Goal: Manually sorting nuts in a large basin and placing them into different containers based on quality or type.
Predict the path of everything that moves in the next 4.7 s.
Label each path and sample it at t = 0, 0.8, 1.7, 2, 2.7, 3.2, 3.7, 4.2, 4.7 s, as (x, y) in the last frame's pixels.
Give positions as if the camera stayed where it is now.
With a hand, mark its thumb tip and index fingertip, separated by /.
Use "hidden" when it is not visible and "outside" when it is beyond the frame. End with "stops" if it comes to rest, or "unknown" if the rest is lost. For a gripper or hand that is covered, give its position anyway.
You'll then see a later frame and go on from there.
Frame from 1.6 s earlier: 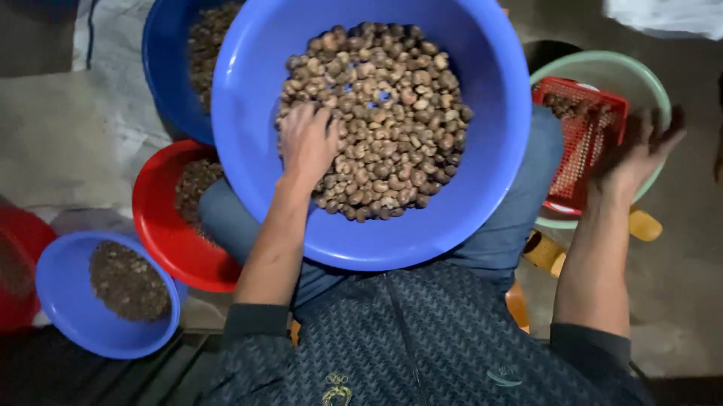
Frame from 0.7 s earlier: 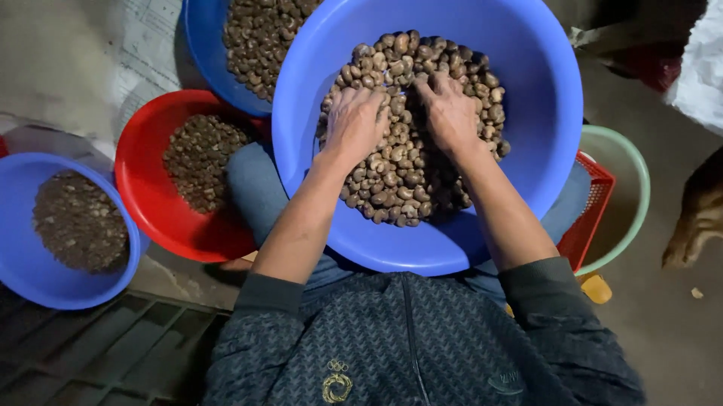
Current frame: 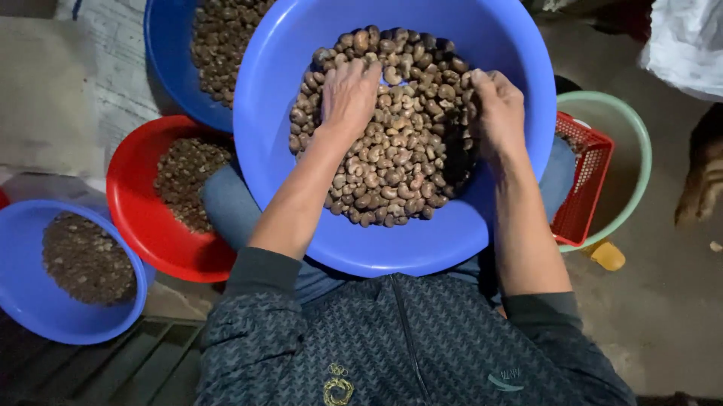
handful of brown cashew nuts: (472, 107) hidden (463, 97) (454, 91) (470, 94) (483, 96) (450, 112) (421, 125) (405, 139)
left hand: (369, 81)/(373, 67) (349, 64)/(352, 40) (332, 73)/(324, 49) (329, 77)/(324, 64) (332, 120)/(321, 110) (340, 106)/(325, 108) (315, 81)/(334, 85) (380, 107)/(364, 133) (417, 138)/(422, 121)
right hand: (479, 73)/(471, 87) (430, 113)/(446, 104) (475, 57)/(458, 75) (441, 81)/(438, 83) (402, 63)/(425, 46) (506, 48)/(486, 80) (430, 111)/(428, 98) (426, 85)/(412, 113) (407, 98)/(395, 125)

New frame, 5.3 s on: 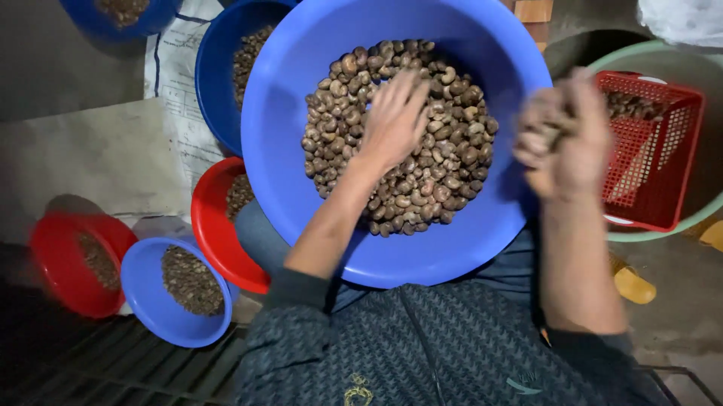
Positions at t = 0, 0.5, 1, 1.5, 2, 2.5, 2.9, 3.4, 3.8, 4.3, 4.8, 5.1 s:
handful of brown cashew nuts: (551, 130) (621, 171) hidden hidden hidden hidden hidden hidden hidden hidden hidden hidden
handful of brown cashew nuts: hidden hidden hidden hidden hidden (431, 77) (424, 97) hidden hidden hidden hidden hidden
left hand: (426, 108)/(426, 79) (382, 117)/(372, 84) (347, 143)/(338, 115) (336, 122)/(331, 110) (328, 122)/(322, 109) (332, 123)/(326, 106) (351, 136)/(354, 119) (336, 134)/(339, 119) (342, 138)/(341, 128) (351, 144)/(344, 131) (345, 145)/(348, 140) (347, 142)/(350, 128)
right hand: (585, 75)/(565, 115) (642, 144)/(630, 149) (666, 147)/(645, 135) (530, 93)/(524, 67) (442, 88)/(439, 74) (422, 68)/(420, 56) (407, 64)/(419, 82) (401, 100)/(401, 89) (410, 109)/(411, 94) (403, 115)/(412, 82) (406, 118)/(413, 99) (409, 113)/(419, 99)

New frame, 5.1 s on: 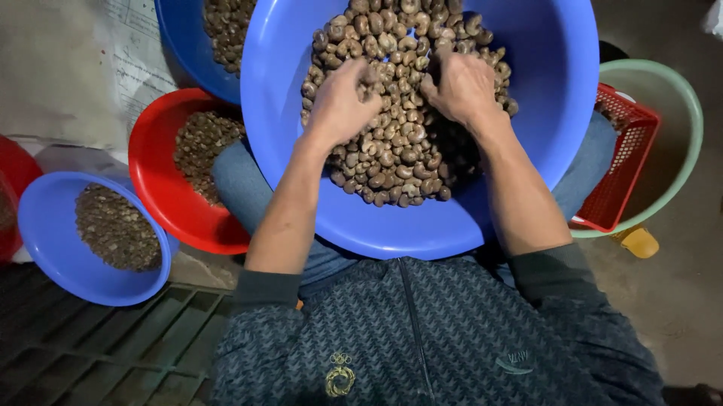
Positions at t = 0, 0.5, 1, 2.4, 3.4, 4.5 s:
handful of brown cashew nuts: hidden (500, 53) hidden hidden (489, 70) hidden
left hand: (369, 100)/(375, 85) (371, 60)/(371, 70) (361, 96)/(366, 94) (389, 89)/(383, 81) (372, 100)/(366, 95) (327, 32)/(340, 14)
right hand: (434, 85)/(448, 72) (521, 32)/(505, 25) (457, 41)/(452, 41) (446, 87)/(457, 74) (478, 62)/(478, 56) (421, 111)/(421, 88)

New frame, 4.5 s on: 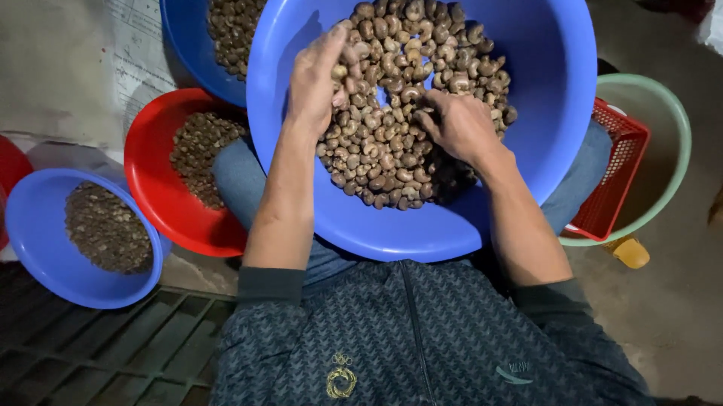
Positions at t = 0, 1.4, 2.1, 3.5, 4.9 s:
handful of brown cashew nuts: hidden hidden (473, 89) (498, 86) (593, 97)
left hand: (342, 36)/(354, 20) (386, 117)/(383, 110) (391, 121)/(391, 99) (384, 121)/(386, 113) (471, 118)/(477, 111)
right hand: (427, 117)/(428, 94) (429, 118)/(427, 91) (493, 55)/(451, 62) (488, 72)/(486, 69) (625, 74)/(591, 81)

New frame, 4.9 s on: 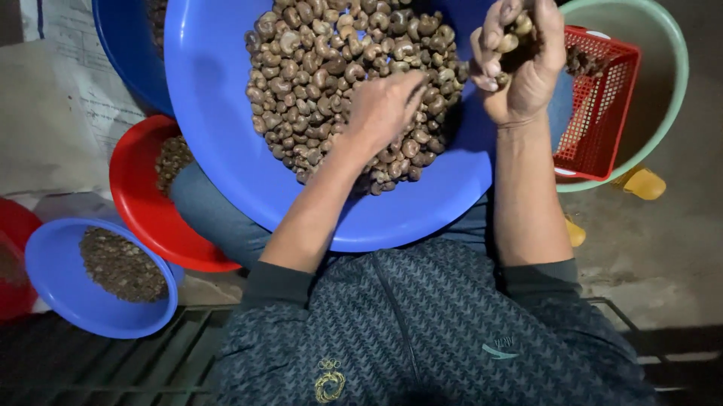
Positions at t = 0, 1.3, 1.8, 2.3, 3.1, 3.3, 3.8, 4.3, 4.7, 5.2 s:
handful of brown cashew nuts: (514, 41) (498, 52) (490, 54) (464, 46) hidden hidden hidden (332, 87) (412, 68) (621, 115)
left hand: (419, 84)/(423, 75) (385, 38)/(390, 22) (399, 73)/(392, 59) (389, 66)/(377, 63) (326, 60)/(326, 49) (319, 58)/(319, 46) (283, 44)/(272, 34) (310, 75)/(316, 55) (319, 77)/(324, 65) (351, 110)/(354, 83)
right hand: (542, 5)/(508, 22) (516, 9)/(497, 29) (504, 2)/(491, 24) (438, 38)/(437, 28) (422, 46)/(423, 43) (394, 58)/(404, 50) (321, 65)/(319, 76) (341, 37)/(313, 64) (423, 21)/(397, 48) (631, 99)/(638, 79)

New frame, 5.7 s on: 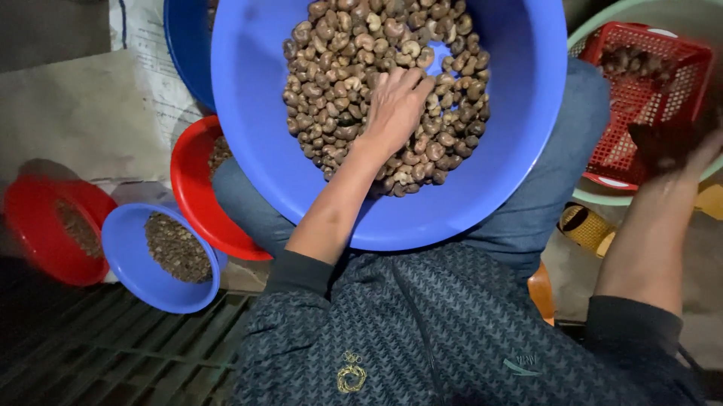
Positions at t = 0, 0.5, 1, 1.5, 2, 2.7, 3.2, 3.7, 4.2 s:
handful of brown cashew nuts: hidden hidden hidden hidden (462, 38) (474, 32) (484, 28) (479, 34) hidden
left hand: (420, 95)/(428, 80) (414, 91)/(419, 76) (389, 68)/(392, 52) (401, 76)/(397, 60) (401, 66)/(385, 47) (366, 50)/(367, 35) (409, 65)/(410, 44) (410, 47)/(406, 40) (314, 60)/(328, 51)
right hand: (716, 96)/(691, 85) (546, 39)/(552, 15) (461, 54)/(470, 54) (434, 27)/(438, 35) outside/(458, 7) (436, 49)/(435, 23) outside outside/(469, 7) (411, 72)/(414, 50)

